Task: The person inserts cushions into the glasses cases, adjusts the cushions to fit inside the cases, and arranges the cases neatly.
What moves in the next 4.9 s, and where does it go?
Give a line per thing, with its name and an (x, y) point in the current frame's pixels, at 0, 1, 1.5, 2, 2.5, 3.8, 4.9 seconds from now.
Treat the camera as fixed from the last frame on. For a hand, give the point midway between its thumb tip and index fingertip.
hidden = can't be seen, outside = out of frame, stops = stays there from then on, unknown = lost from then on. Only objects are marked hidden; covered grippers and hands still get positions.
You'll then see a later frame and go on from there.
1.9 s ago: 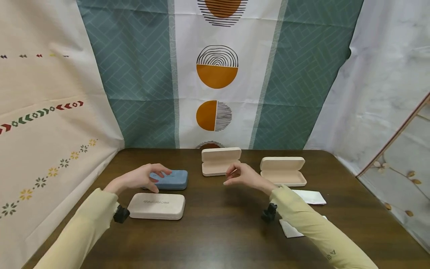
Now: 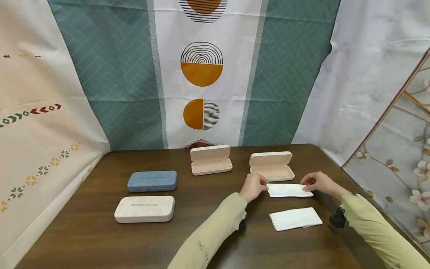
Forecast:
white folded cloth cushion: (290, 191) (287, 192) (281, 188) (259, 182) (228, 180) (209, 164) (211, 164)
left hand: (267, 187) (265, 193) (262, 187) (241, 175) (211, 171) (193, 164) (195, 166)
right hand: (300, 187) (298, 189) (294, 184) (272, 178) (244, 175) (226, 160) (225, 162)

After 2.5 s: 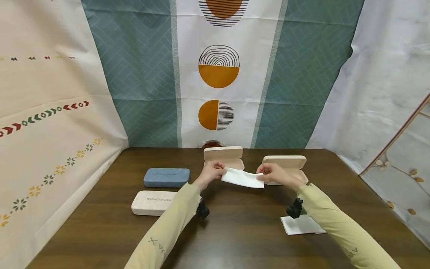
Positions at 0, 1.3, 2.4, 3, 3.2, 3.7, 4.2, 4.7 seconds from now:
white folded cloth cushion: (243, 179) (223, 163) (224, 164) (223, 166) stops
left hand: (224, 171) (207, 163) (208, 166) (206, 166) (205, 167) (205, 165) (201, 147) (206, 148)
right hand: (256, 177) (238, 161) (238, 163) (238, 163) (238, 164) (240, 163) (240, 149) (236, 147)

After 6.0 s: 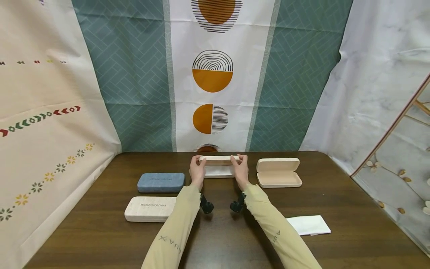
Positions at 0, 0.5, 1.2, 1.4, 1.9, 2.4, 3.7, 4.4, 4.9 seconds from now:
pale pink glasses case: (219, 165) (219, 166) (219, 167) (219, 167) (219, 168) (220, 168) (220, 172) (219, 178) (219, 180)
left hand: (202, 158) (201, 158) (203, 161) (203, 161) (203, 162) (203, 164) (203, 172) (202, 178) (200, 179)
right hand: (233, 156) (233, 158) (232, 161) (232, 161) (232, 161) (232, 163) (233, 168) (233, 175) (233, 176)

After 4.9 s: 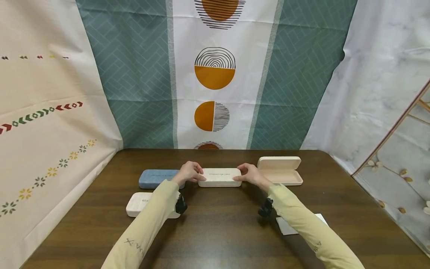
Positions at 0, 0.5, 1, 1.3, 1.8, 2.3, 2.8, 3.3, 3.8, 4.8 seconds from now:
white folded cloth cushion: (289, 226) (289, 226) (289, 226) (289, 226) (304, 220) (301, 219) (294, 204) (287, 190) (284, 181) (282, 174)
left hand: (201, 176) (216, 171) (264, 204) (275, 212) (279, 218) (279, 219) (274, 206) (268, 188) (267, 182) (265, 177)
right hand: (235, 173) (259, 174) (293, 198) (310, 207) (316, 214) (315, 213) (308, 196) (304, 186) (297, 178) (294, 171)

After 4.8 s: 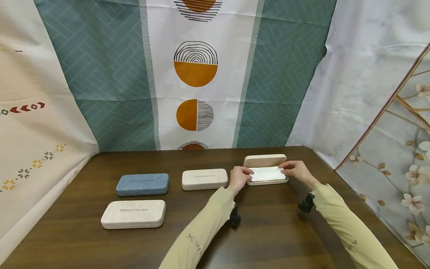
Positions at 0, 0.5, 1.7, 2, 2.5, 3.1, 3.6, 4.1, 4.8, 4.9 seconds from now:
left hand: (251, 176) (251, 177) (248, 164) (248, 158) (248, 159) (249, 161) (250, 165) stops
right hand: (279, 170) (278, 171) (286, 159) (283, 155) (280, 156) (280, 157) (281, 161) stops

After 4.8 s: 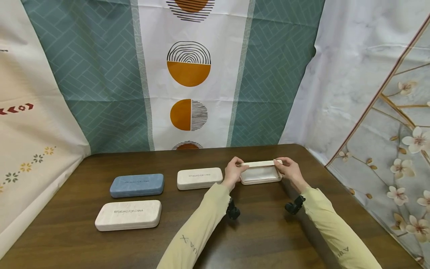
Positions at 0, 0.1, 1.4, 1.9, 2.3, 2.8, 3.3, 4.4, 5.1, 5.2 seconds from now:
cream glasses case: (260, 170) (260, 171) (260, 172) (260, 173) (260, 173) (260, 173) (261, 173) (260, 184) (257, 196) (254, 198)
left hand: (245, 165) (244, 165) (245, 168) (245, 168) (245, 169) (245, 169) (245, 172) (243, 185) (236, 198) (234, 200)
right hand: (274, 161) (274, 162) (275, 165) (275, 166) (275, 166) (275, 166) (276, 171) (278, 181) (273, 191) (272, 193)

